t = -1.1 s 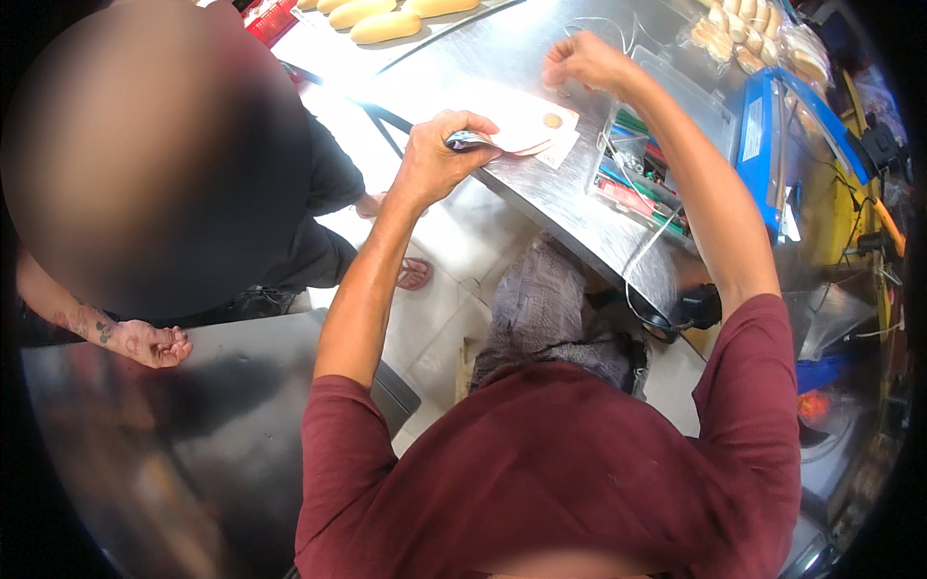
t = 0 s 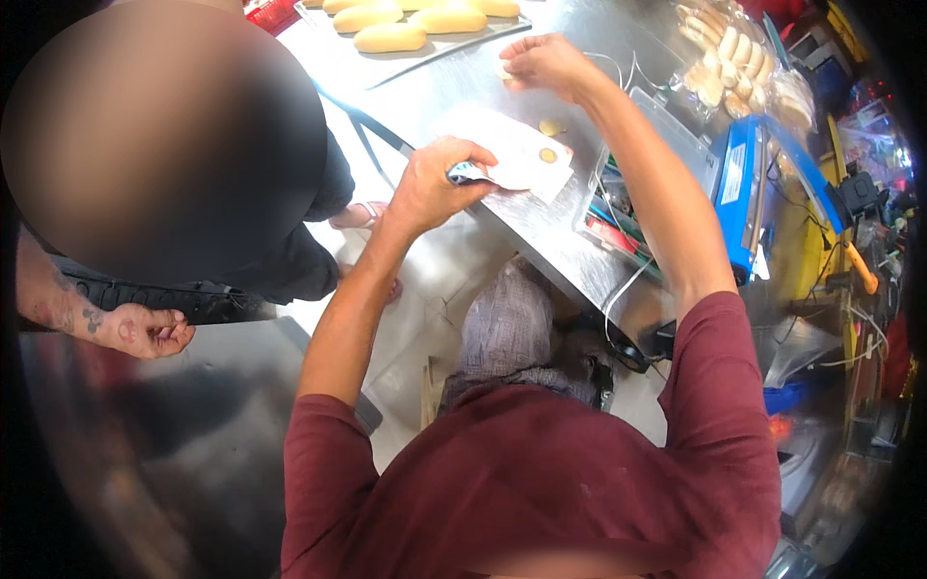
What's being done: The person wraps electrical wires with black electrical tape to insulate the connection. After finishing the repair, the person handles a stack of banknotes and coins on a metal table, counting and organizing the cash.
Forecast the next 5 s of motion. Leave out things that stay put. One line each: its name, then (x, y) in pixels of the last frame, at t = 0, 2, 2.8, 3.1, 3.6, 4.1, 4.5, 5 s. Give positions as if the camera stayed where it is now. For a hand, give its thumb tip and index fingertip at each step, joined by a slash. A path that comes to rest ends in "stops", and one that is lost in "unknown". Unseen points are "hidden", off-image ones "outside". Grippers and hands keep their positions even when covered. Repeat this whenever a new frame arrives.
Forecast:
folded stack of banknotes: (472, 174) (470, 173) (493, 182) stops
gold coin: (549, 127) (541, 123) (477, 89) (477, 89) hidden hidden hidden hidden
silver coin: (508, 78) (487, 76) (487, 76) (487, 76) hidden hidden hidden hidden
left hand: (486, 190)/(489, 164) (482, 187)/(488, 161) (504, 191)/(504, 170) (502, 190)/(504, 168) (504, 190)/(502, 168) (507, 190)/(504, 169) (509, 190)/(505, 172) (498, 185)/(502, 169)
right hand: (506, 66)/(502, 60) (553, 137)/(558, 128) (546, 119)/(543, 105) (556, 127)/(554, 109) (569, 144)/(567, 131) (564, 143)/(547, 122) (554, 145)/(540, 125) (568, 178)/(557, 155)

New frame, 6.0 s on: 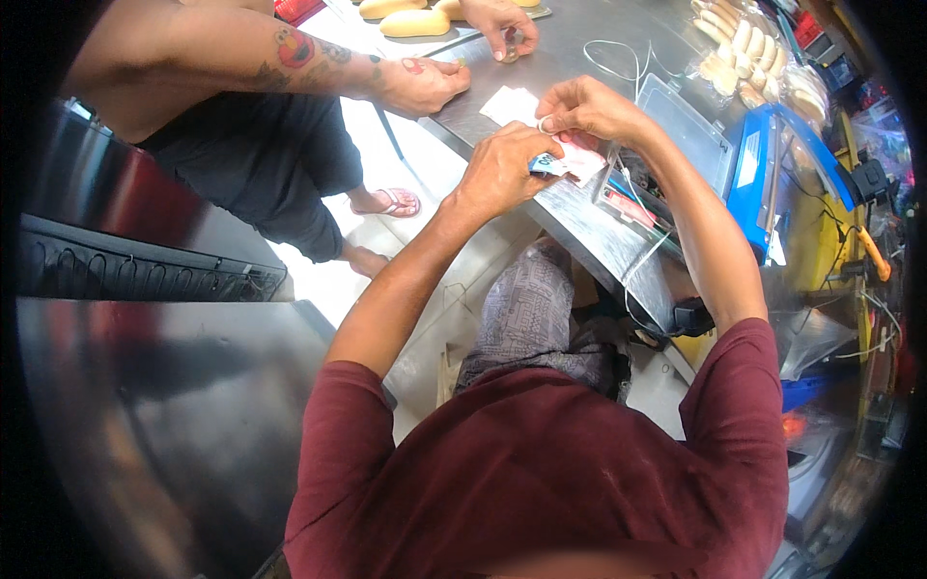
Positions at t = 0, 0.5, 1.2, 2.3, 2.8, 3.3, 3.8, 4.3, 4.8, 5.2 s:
folded stack of banknotes: (550, 165) (554, 162) (555, 161) (554, 161) (550, 166) (551, 163) (552, 162) (553, 163) (552, 161) (580, 177)
gold coin: (579, 142) (579, 142) (579, 142) (579, 142) (540, 118) (539, 120) (539, 116) (540, 118) hidden hidden
silver coin: (545, 124) hidden hidden (503, 61) (504, 65) (504, 65) (504, 65) (504, 65) hidden hidden
left hand: (560, 177)/(556, 155) (550, 171)/(558, 152) (557, 172)/(558, 150) (559, 173)/(558, 151) (555, 173)/(556, 154) (559, 172)/(557, 152) (568, 175)/(559, 150) (571, 177)/(559, 151) (567, 174)/(558, 151) (576, 187)/(577, 163)
right hand: (544, 124)/(547, 124) (537, 118)/(540, 118) (538, 104)/(536, 95) (521, 73)/(524, 65) (539, 122)/(537, 104) (545, 115)/(539, 110) (542, 125)/(538, 109) (546, 127)/(537, 110) (516, 109)/(518, 86) (554, 134)/(541, 113)

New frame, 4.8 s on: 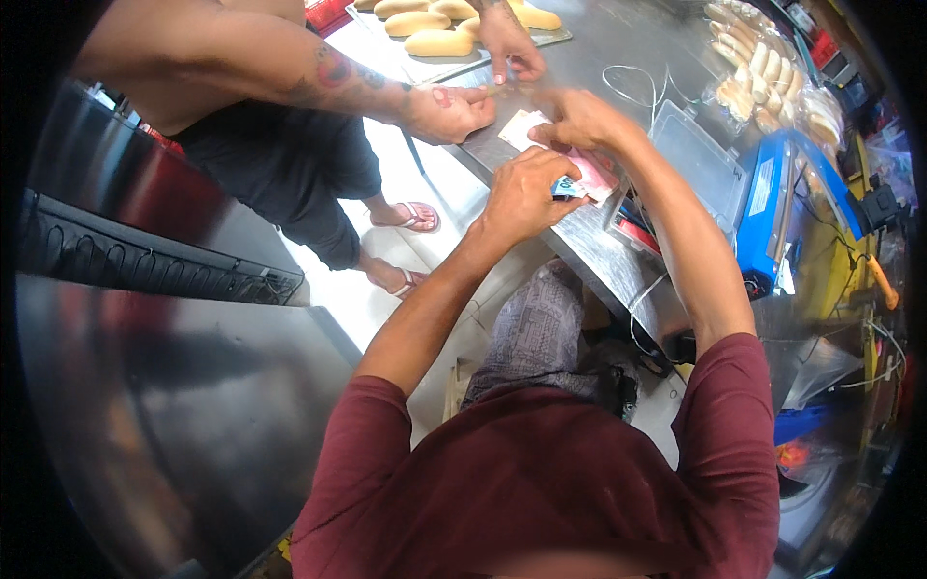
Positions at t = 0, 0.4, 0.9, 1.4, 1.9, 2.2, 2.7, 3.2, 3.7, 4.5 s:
folded stack of banknotes: (569, 187) (595, 203) (472, 229) (474, 218) (511, 258) (535, 276) (560, 305) (587, 314) (573, 300) (500, 248)
left hand: (583, 200)/(576, 177) (592, 213)/(594, 190) (492, 222)/(481, 204) (477, 213)/(490, 197) (512, 237)/(535, 233) (549, 273)/(558, 257) (572, 302)/(588, 283) (592, 315)/(614, 295) (583, 305)/(600, 285) (508, 246)/(520, 223)
right hand: (537, 133)/(540, 110) (573, 160)/(561, 138) (558, 180)/(560, 151) (564, 165)/(554, 135) (544, 262)/(538, 212) (556, 264)/(562, 242) (582, 294)/(584, 264) (609, 295)/(614, 288) (604, 279)/(605, 272) (589, 165)/(590, 156)

